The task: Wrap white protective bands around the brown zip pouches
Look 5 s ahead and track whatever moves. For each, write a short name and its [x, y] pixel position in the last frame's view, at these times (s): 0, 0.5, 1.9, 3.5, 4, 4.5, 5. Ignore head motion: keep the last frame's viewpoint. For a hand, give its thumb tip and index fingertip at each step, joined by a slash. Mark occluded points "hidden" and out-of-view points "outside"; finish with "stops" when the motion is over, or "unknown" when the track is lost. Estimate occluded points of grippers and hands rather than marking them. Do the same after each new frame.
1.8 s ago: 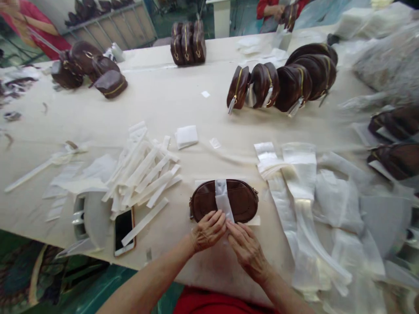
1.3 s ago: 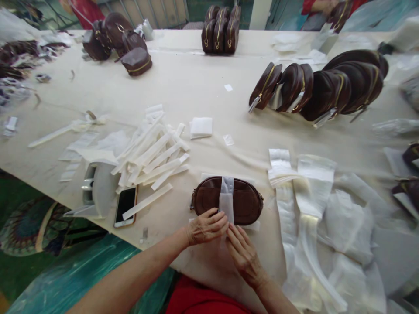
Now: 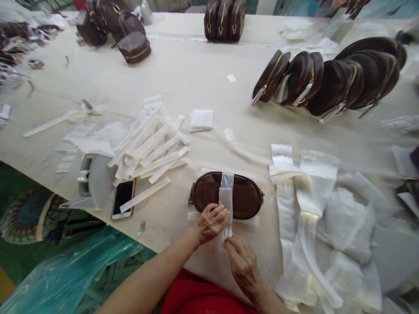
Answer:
wide translucent white band: [226, 202] [225, 202] [226, 188] [227, 192] stops
right hand: [231, 246]/[222, 246] [227, 245]/[222, 250] [228, 198]/[226, 200] unknown

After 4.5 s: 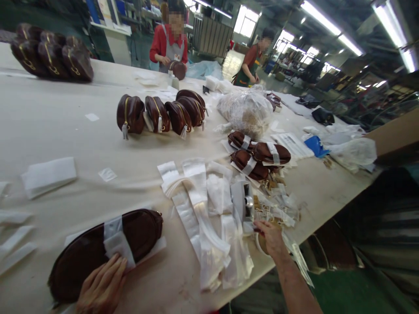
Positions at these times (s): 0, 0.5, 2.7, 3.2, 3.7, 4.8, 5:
brown oval zip pouch: [107, 253] [107, 251] [115, 249] [112, 250] [117, 249] stops
wide translucent white band: [118, 242] [116, 243] [116, 247] [113, 248] [118, 246] [119, 252] [120, 251]
left hand: [122, 272]/[128, 262] [121, 272]/[128, 261] [117, 279]/[127, 263] [113, 280]/[124, 264] [120, 277]/[127, 264] stops

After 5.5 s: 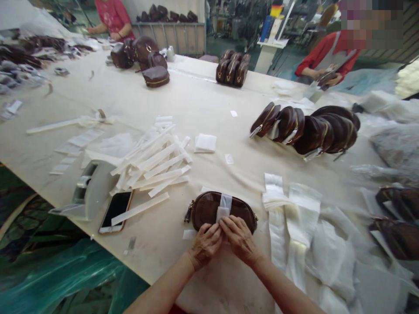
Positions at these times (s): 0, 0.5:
right hand: [226, 232]/[218, 224] [227, 246]/[219, 230]

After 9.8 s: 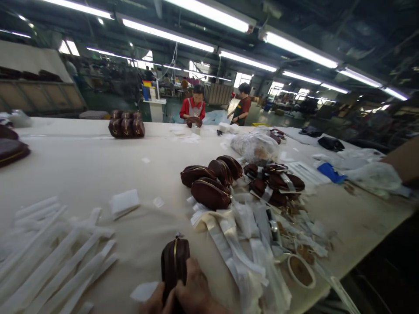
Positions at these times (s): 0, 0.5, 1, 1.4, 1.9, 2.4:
brown oval zip pouch: [175, 266] [182, 279] [180, 276] [180, 271] stops
right hand: [183, 283]/[182, 265] [186, 268]/[178, 263] [199, 274]/[192, 271] [199, 269]/[188, 259] [198, 269]/[187, 258] [196, 272]/[203, 242]

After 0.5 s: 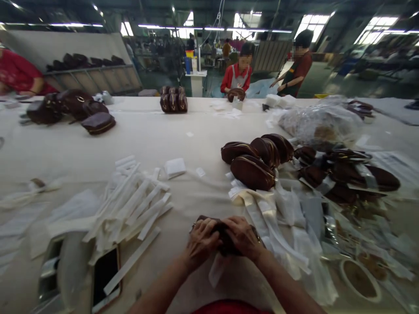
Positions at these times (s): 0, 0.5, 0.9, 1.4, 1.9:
brown oval zip pouch: [225, 237] [222, 234] [222, 231] [219, 229] [223, 230]
left hand: [219, 238]/[219, 234] [218, 236]/[218, 228] [188, 213]/[190, 206] [141, 222]/[142, 224] [195, 228]/[202, 221]
right hand: [228, 230]/[220, 224] [239, 238]/[233, 234] [238, 235]/[230, 224] [238, 234]/[229, 223] [237, 237]/[245, 214]

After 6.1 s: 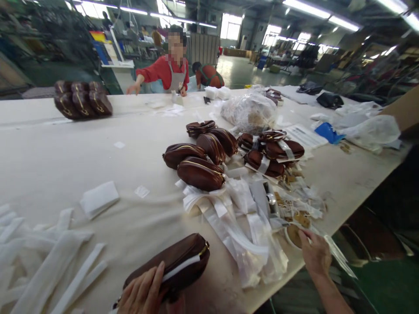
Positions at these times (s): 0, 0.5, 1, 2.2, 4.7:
brown oval zip pouch: [169, 271] [167, 269] [161, 273] [160, 281] [161, 267]
narrow white protective strip: [167, 277] [164, 277] [160, 280] [154, 285] hidden
wide translucent white band: hidden [224, 220] [224, 222] [165, 280] [160, 275]
left hand: [158, 283]/[162, 268] [159, 284]/[162, 266] [159, 285]/[161, 267] [153, 292]/[152, 269] [157, 244]/[164, 239]
right hand: [298, 226]/[298, 231] [220, 209]/[225, 212] [219, 209]/[217, 208] [169, 251]/[161, 261] outside

